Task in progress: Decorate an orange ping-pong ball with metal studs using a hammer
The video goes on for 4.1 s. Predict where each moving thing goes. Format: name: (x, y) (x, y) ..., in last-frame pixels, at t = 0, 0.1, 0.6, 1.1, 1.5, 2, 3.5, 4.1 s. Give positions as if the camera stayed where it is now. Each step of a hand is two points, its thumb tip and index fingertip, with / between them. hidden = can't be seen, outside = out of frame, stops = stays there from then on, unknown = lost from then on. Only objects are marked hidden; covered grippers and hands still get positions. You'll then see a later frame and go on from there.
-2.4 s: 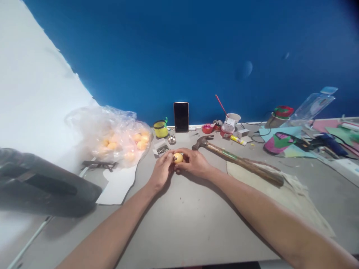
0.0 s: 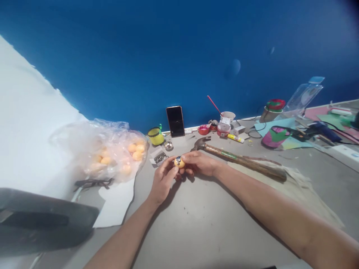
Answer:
wooden-handled claw hammer: (237, 159) (237, 159) (237, 159) (237, 159) (237, 159) (237, 159) (237, 159) (244, 162)
right hand: (181, 158)/(178, 168) (180, 160)/(177, 169) (179, 161)/(176, 169) (179, 162)/(176, 168) (175, 163)/(172, 164) (175, 166)/(174, 166) (175, 164)/(176, 168) (198, 148)/(200, 143)

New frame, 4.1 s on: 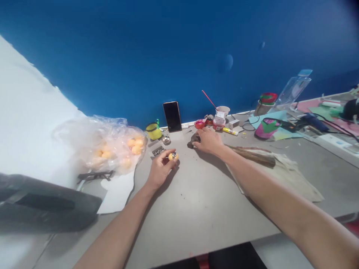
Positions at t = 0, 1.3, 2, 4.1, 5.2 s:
orange studded ping-pong ball: (173, 157) (171, 158) (170, 155) (167, 166) (173, 157)
wooden-handled claw hammer: (236, 151) (207, 145) (208, 140) (235, 153) (233, 154)
left hand: (178, 158)/(175, 151) (177, 163)/(174, 157) (177, 159)/(171, 155) (171, 156)/(172, 161) (173, 153)/(175, 150)
right hand: (194, 141)/(196, 136) (184, 146)/(186, 145) (182, 145)/(183, 146) (200, 142)/(203, 138) (174, 161)/(172, 156)

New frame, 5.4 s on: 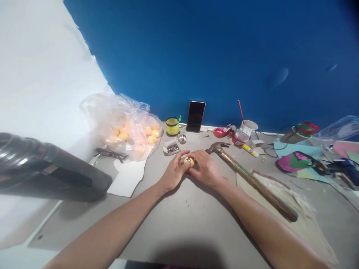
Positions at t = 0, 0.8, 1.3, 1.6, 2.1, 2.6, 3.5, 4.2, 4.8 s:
left hand: (193, 161)/(191, 153) (188, 157)/(190, 153) (190, 160)/(190, 154) (190, 160)/(192, 156) (195, 164)/(192, 157) (191, 162)/(193, 159) (190, 162)/(188, 157) (194, 164)/(190, 156) (197, 169)/(193, 157)
right hand: (187, 165)/(186, 160) (190, 166)/(184, 156) (185, 169)/(183, 160) (184, 171)/(184, 160) (187, 171)/(185, 161) (187, 174)/(187, 163) (183, 173)/(185, 167) (191, 167)/(189, 159) (191, 168)/(189, 160)

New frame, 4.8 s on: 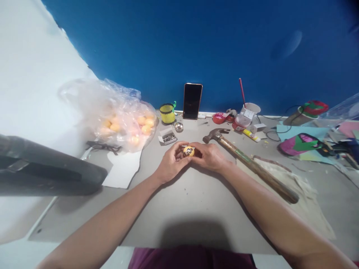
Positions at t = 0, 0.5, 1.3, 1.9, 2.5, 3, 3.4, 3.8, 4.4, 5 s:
orange studded ping-pong ball: (188, 151) (190, 155) (189, 156) (189, 158) (176, 151) (175, 156) (176, 155) (175, 153) (181, 147) (183, 147)
small metal stud pin: hidden hidden hidden hidden (178, 130) (182, 147) (181, 149) (187, 148) (191, 142) (190, 143)
left hand: (194, 157)/(189, 146) (195, 159)/(192, 152) unknown
right hand: (188, 157)/(186, 148) (200, 140)/(199, 142) (166, 140)/(167, 135) (169, 137)/(170, 133) (178, 133)/(181, 136) (186, 148)/(186, 150) (183, 151)/(181, 152) (186, 147)/(189, 148) (191, 140)/(193, 143) (192, 143)/(192, 143)

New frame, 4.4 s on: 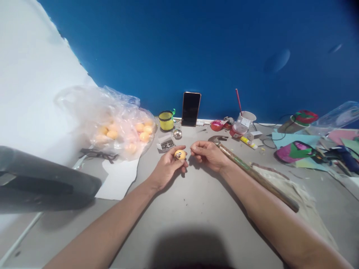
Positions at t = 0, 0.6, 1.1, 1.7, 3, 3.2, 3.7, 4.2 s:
small metal stud pin: (191, 150) (190, 151) (190, 152) (188, 154) (187, 157) stops
left hand: (188, 159)/(185, 148) (190, 160)/(184, 150) (188, 161)/(182, 150) (188, 161)/(181, 151) (190, 161)/(184, 153) stops
right hand: (191, 148)/(193, 151) (192, 151)/(192, 151) (191, 151)/(192, 152) (190, 155)/(190, 155) (187, 158)/(189, 158) stops

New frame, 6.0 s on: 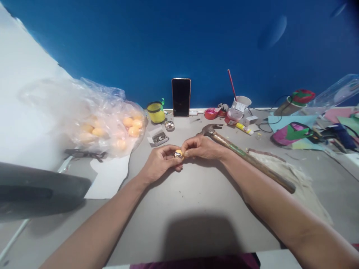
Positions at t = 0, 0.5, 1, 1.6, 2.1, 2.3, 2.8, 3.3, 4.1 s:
wooden-handled claw hammer: (246, 155) (246, 155) (246, 155) (246, 155) (246, 155) (246, 155) (246, 155) (246, 155) (231, 141)
left hand: (185, 159)/(182, 153) (186, 159)/(185, 152) (186, 158)/(187, 153) (185, 157)/(188, 152) (179, 155)/(177, 144) (181, 153)/(177, 148) (182, 154)/(179, 154) (176, 153)/(176, 154) (180, 153)/(177, 144)
right hand: (183, 155)/(183, 156) (182, 156)/(183, 155) (179, 154)/(183, 152) (178, 152)/(182, 151) (176, 157)/(171, 151) (181, 153)/(174, 149) (184, 157)/(178, 154) (182, 158)/(173, 150) (209, 140)/(214, 135)

